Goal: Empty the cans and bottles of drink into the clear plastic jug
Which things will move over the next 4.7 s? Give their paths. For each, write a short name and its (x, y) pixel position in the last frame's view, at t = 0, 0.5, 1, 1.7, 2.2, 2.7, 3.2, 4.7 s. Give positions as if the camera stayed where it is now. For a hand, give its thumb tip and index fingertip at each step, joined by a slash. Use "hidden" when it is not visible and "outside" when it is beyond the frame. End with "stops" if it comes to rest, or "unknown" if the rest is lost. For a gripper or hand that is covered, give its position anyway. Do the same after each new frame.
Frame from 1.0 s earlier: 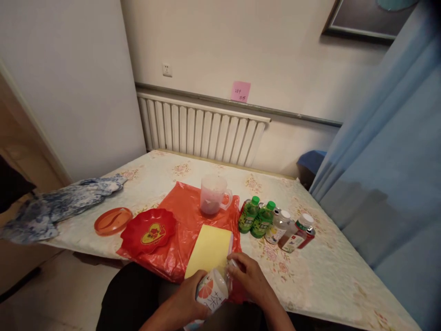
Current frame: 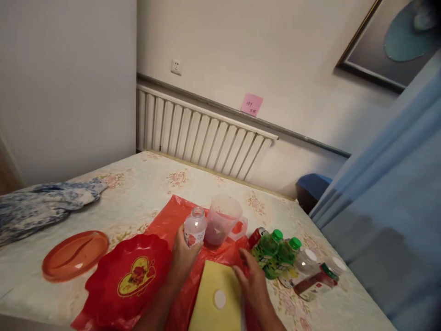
clear plastic jug: (222, 221) (222, 220) (231, 203) (232, 207) (231, 209) (232, 207) (232, 206) (228, 211)
right hand: (236, 266)/(238, 251) (240, 218)/(238, 228) (253, 190)/(256, 201) (241, 184)/(252, 193) (234, 187)/(246, 192) (232, 186)/(245, 191) (231, 186)/(242, 192) (233, 189)/(246, 194)

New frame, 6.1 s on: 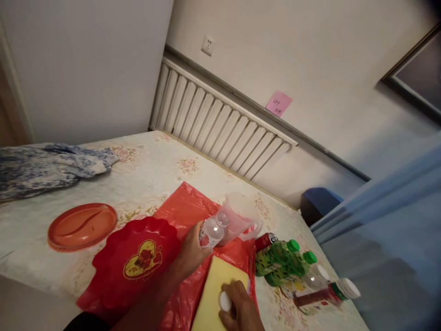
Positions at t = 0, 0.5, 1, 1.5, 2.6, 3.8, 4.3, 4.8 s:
clear bottle with grapefruit label: (212, 233) (218, 240) (220, 243) (220, 245) (250, 268) (289, 303) (283, 302) (289, 307)
white bottle cap: (225, 301) (245, 244) (238, 233) (238, 236) (268, 251) (298, 284) (293, 282) (301, 288)
left hand: (207, 247)/(207, 223) (211, 255)/(214, 229) (210, 258)/(217, 233) (208, 259)/(217, 234) (247, 292)/(249, 254) (299, 328)/(293, 290) (270, 316)/(271, 294) (237, 300)/(239, 290)
right hand: (227, 315)/(220, 293) (242, 250)/(241, 236) (238, 240)/(234, 227) (235, 240)/(233, 232) (284, 321)/(278, 309) outside/(299, 311) outside/(292, 302) (291, 327)/(290, 294)

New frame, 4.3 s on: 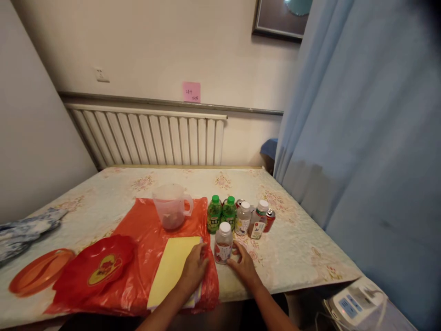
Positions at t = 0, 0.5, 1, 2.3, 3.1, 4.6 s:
clear bottle with grapefruit label: (223, 245) (222, 245) (221, 245) (274, 229) (274, 230) (255, 234)
white bottle cap: (225, 227) (223, 228) (220, 228) (281, 212) (279, 212) (265, 221)
left hand: (206, 258)/(208, 244) (184, 262)/(188, 254) (184, 261)/(188, 253) (187, 260)/(188, 251) (187, 260)/(187, 252) (181, 269)/(186, 258)
right hand: (230, 261)/(232, 241) (225, 257)/(225, 236) (219, 255)/(223, 238) (269, 233)/(276, 228) (266, 238)/(273, 236) (180, 203)/(184, 207)

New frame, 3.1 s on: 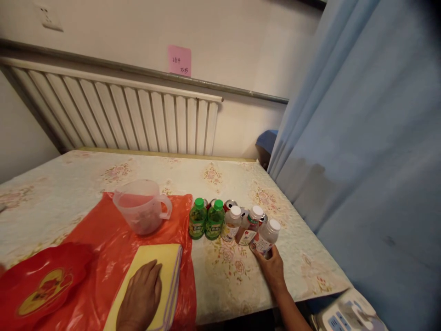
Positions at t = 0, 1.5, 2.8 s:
clear bottle with grapefruit label: (265, 239) (245, 259) (245, 259)
white bottle cap: (274, 224) (259, 243) (259, 243)
clear plastic jug: (141, 207) (142, 214) (99, 242)
left hand: (158, 278)/(160, 266) (149, 290)/(158, 274) (155, 285)/(161, 276)
right hand: (255, 248)/(262, 244) (152, 208)/(157, 213) (110, 235)/(120, 241)

